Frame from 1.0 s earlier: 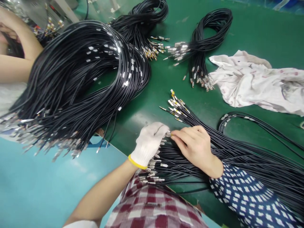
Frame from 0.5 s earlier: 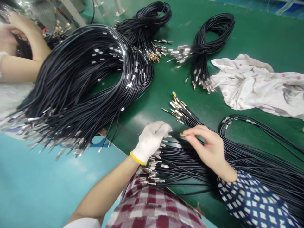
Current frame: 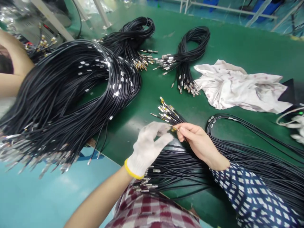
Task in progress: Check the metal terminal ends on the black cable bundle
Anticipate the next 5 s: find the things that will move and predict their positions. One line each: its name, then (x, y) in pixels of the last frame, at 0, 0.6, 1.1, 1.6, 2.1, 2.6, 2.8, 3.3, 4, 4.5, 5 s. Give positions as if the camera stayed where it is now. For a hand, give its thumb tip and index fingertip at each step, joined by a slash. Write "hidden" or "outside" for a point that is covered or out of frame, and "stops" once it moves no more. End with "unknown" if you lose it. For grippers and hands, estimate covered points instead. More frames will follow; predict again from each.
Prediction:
black cable with gold and silver terminal: (174, 129) (171, 136) (169, 145) (170, 145) (171, 139) (171, 138) (173, 138) (176, 138) (180, 138) (175, 136) (177, 138)
left hand: (166, 133)/(169, 129) (167, 136)/(170, 137) (165, 140)/(169, 138) (166, 141)/(169, 139) (166, 141)/(168, 140) (165, 135)/(170, 131) (174, 138)/(179, 134) (178, 137)/(182, 135) (181, 137)/(187, 137) (170, 133)/(174, 133) (173, 135)/(175, 139)
right hand: (178, 128)/(175, 130) (176, 136)/(173, 135) (173, 143)/(174, 149) (174, 148)/(175, 148) (175, 140)/(174, 142) (180, 138)/(177, 143) (181, 136)/(179, 146) (185, 138)/(193, 147) (185, 139)/(191, 147) (181, 134)/(177, 145) (176, 138)/(178, 149)

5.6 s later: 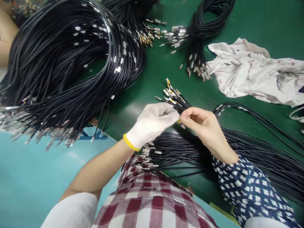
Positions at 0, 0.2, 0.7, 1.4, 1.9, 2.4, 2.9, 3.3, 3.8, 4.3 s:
black cable with gold and silver terminal: (180, 123) (180, 124) (181, 121) (179, 125) (177, 125) (167, 112) stops
black cable with gold and silver terminal: hidden hidden hidden hidden hidden (165, 129) (173, 130) (171, 134) (170, 132) (168, 132)
left hand: (177, 115)/(174, 120) (176, 117)/(173, 121) (175, 115)/(174, 120) (174, 117)/(176, 122) (179, 127)/(180, 129) (158, 114)/(165, 122) (166, 123)/(166, 132) (165, 126)/(165, 135) (162, 127)/(164, 135) (163, 126)/(163, 133)
right hand: (178, 116)/(180, 121) (179, 117)/(182, 123) (179, 117)/(182, 123) (178, 119)/(180, 125) (180, 132)/(180, 128) (173, 126)/(181, 121) (178, 122)/(178, 123) (174, 127)/(174, 139) (172, 132)/(173, 135) (167, 134)/(170, 139)

